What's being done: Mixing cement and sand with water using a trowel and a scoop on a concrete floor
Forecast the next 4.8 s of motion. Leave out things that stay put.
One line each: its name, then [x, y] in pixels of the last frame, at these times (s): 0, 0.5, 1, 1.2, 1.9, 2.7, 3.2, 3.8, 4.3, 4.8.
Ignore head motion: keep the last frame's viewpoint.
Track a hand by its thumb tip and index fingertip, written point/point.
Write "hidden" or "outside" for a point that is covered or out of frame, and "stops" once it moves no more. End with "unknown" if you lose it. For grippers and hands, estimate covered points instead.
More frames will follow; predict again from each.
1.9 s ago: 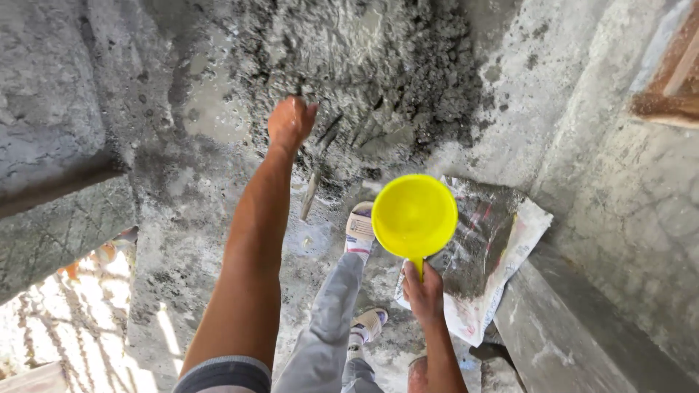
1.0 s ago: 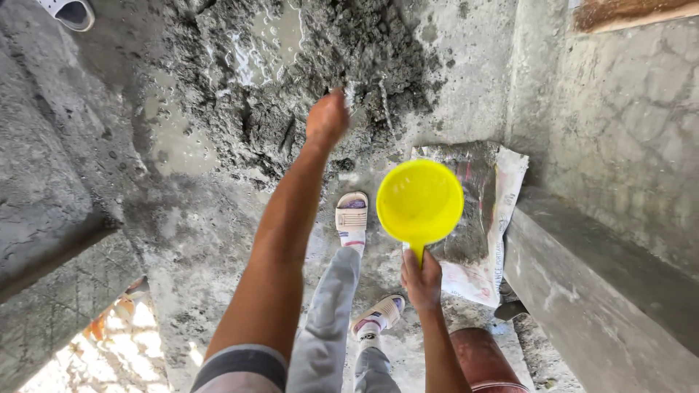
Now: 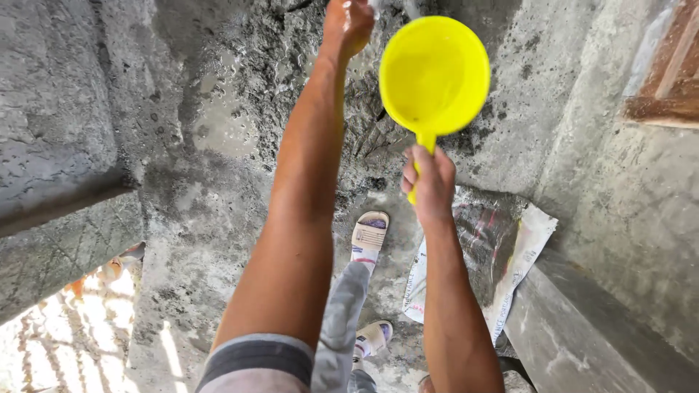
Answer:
yellow plastic scoop: [434, 82] [470, 328] [440, 380] [391, 357] [249, 262] [254, 249] [254, 249] [254, 249] hidden hidden
metal trowel with grey wooden handle: [340, 164] [340, 164] [340, 164] [340, 164] [340, 164] [313, 241] [431, 175] outside outside outside
left hand: [366, 11]/[367, 1] [251, 274]/[226, 245] [389, 382]/[397, 373] [399, 362]/[400, 362] [263, 263]/[271, 260] [265, 301]/[278, 305] [289, 310]/[293, 311] [524, 300]/[513, 310] [589, 116]/[558, 142] outside
right hand: [414, 149]/[407, 156] [449, 361]/[452, 375] outside outside [308, 227]/[324, 224] [313, 255]/[304, 269] [453, 191]/[438, 217] outside outside outside

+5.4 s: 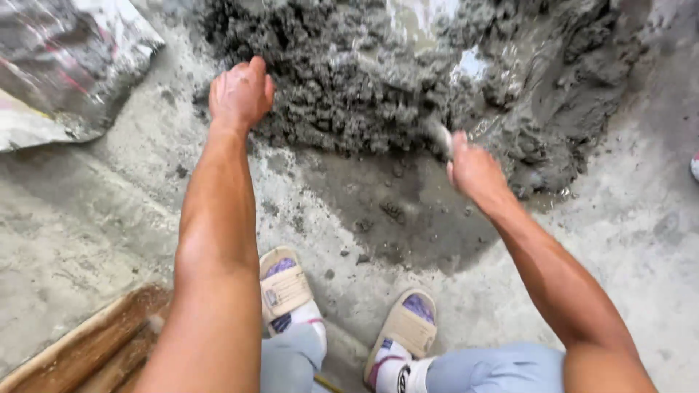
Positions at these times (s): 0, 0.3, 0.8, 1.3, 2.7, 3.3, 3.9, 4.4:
metal trowel with grey wooden handle: [433, 127] [471, 114] [481, 168] [482, 162] [463, 180] [424, 189] [454, 148] [479, 145]
left hand: [267, 80]/[256, 77] [279, 70]/[273, 86] [344, 73]/[333, 84] [467, 137]/[432, 150] [298, 139]/[294, 130] [308, 144]/[298, 133] [324, 128]/[312, 115] [341, 121]/[325, 109]
right hand: [454, 164]/[460, 151] [500, 166]/[507, 165] [522, 195]/[508, 224] [484, 213]/[505, 180] [492, 211]/[502, 217] [441, 212]/[457, 198] [465, 176]/[455, 199] [488, 165]/[479, 188]

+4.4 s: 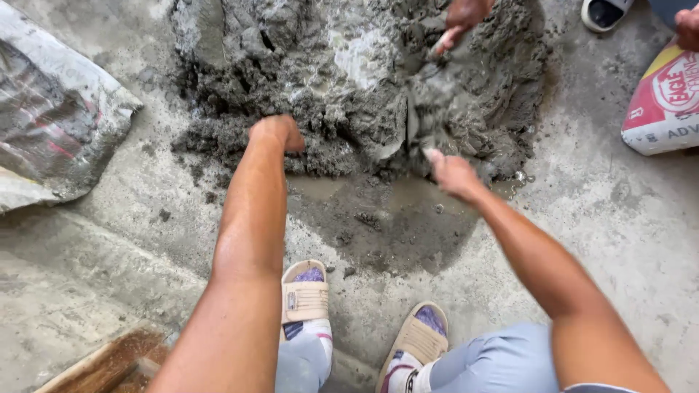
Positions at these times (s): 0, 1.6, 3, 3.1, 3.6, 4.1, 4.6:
metal trowel with grey wooden handle: [423, 142] [431, 169] [453, 153] [466, 151] [337, 151] [234, 209] [339, 125]
left hand: [302, 146]/[287, 140] [287, 141]/[276, 144] [342, 142]/[326, 151] [377, 143]/[358, 156] [343, 178]/[333, 184] [244, 234]/[239, 235] [334, 162]/[327, 157]
right hand: [436, 159]/[435, 182] [438, 183]/[448, 209] [465, 167]/[453, 192] [481, 161]/[460, 181] [382, 251]/[380, 210] [452, 303]/[444, 257] [430, 291]/[421, 244]

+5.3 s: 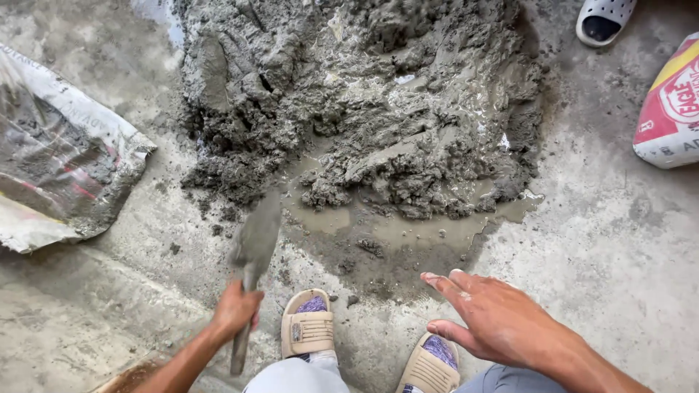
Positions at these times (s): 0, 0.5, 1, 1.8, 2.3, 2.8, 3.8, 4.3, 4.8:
metal trowel with grey wooden handle: [253, 265] [370, 180] [421, 180] [415, 159] [290, 193] [254, 206] [379, 166] [256, 166] [334, 155]
left hand: [265, 290]/[264, 286] [377, 195]/[371, 194] [391, 211]/[390, 206] [390, 184]/[393, 171] [281, 234]/[281, 217] [263, 214]/[260, 214] [354, 205]/[355, 196] [264, 191]/[259, 203] [332, 189]/[328, 172]
right hand: [433, 328]/[428, 274] [442, 339]/[434, 283] [444, 342]/[440, 282] [422, 335]/[414, 281] [438, 345]/[426, 286] [430, 333]/[416, 278] [442, 337]/[431, 276] [434, 326]/[421, 273] [427, 320]/[417, 267]

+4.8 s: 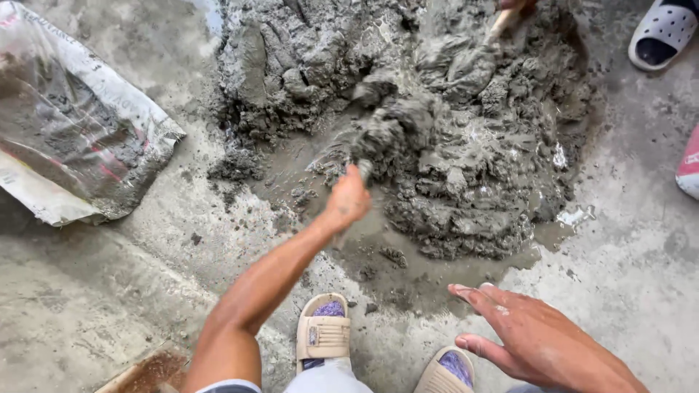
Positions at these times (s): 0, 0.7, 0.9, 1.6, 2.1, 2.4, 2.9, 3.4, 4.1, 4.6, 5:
metal trowel with grey wooden handle: [367, 162] [411, 172] [404, 170] [393, 156] [291, 229] [358, 189] [426, 176] [305, 186] [390, 168] [223, 211] [306, 170]
left hand: [363, 196]/[358, 178] [388, 204]/[392, 198] [374, 208]/[379, 203] [362, 183]/[365, 177] [300, 260]/[294, 252] [356, 206]/[357, 217] [405, 202]/[400, 194] [305, 208]/[302, 212] [351, 218]/[358, 208] [239, 231]/[237, 233] [314, 193]/[307, 190]
right hand: [462, 346]/[452, 288] [466, 372]/[458, 307] [475, 371]/[467, 305] [467, 365]/[463, 301] [475, 366]/[470, 302] [477, 367]/[470, 305] [478, 378]/[475, 308] [479, 364]/[473, 302] [489, 380]/[478, 311] [485, 364]/[472, 300] [469, 362]/[459, 300]

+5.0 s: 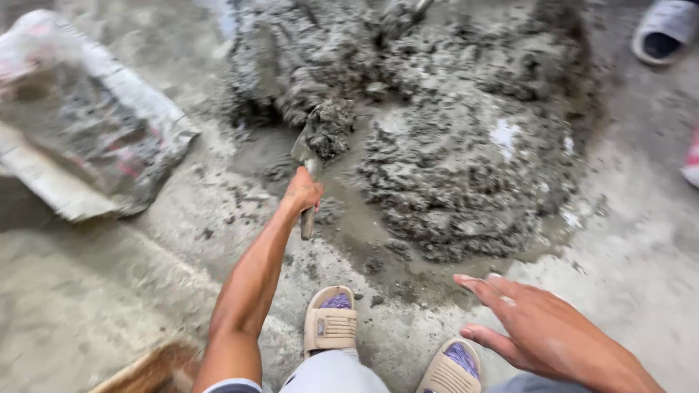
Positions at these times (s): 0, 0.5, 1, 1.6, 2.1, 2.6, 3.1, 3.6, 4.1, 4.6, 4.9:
metal trowel with grey wooden handle: [310, 164] [396, 143] [420, 161] [412, 182] [255, 251] [387, 182] [456, 157] [255, 190] [312, 135] [370, 138] [440, 110]
left hand: [318, 186]/[312, 183] [383, 179]/[379, 162] [397, 181]/[395, 174] [382, 200]/[381, 197] [277, 270]/[270, 267] [394, 207]/[391, 199] [413, 207]/[420, 194] [264, 211]/[258, 207] [321, 152]/[314, 143] [365, 169]/[363, 156] [419, 153]/[420, 139]
right hand: [466, 335]/[456, 278] [472, 346]/[469, 281] [471, 357]/[472, 291] [467, 357]/[465, 292] [473, 354]/[466, 287] [493, 376]/[490, 309] [493, 360]/[494, 291] [484, 327]/[475, 270] [457, 316]/[447, 260] [457, 307]/[447, 255] [470, 319]/[463, 261]

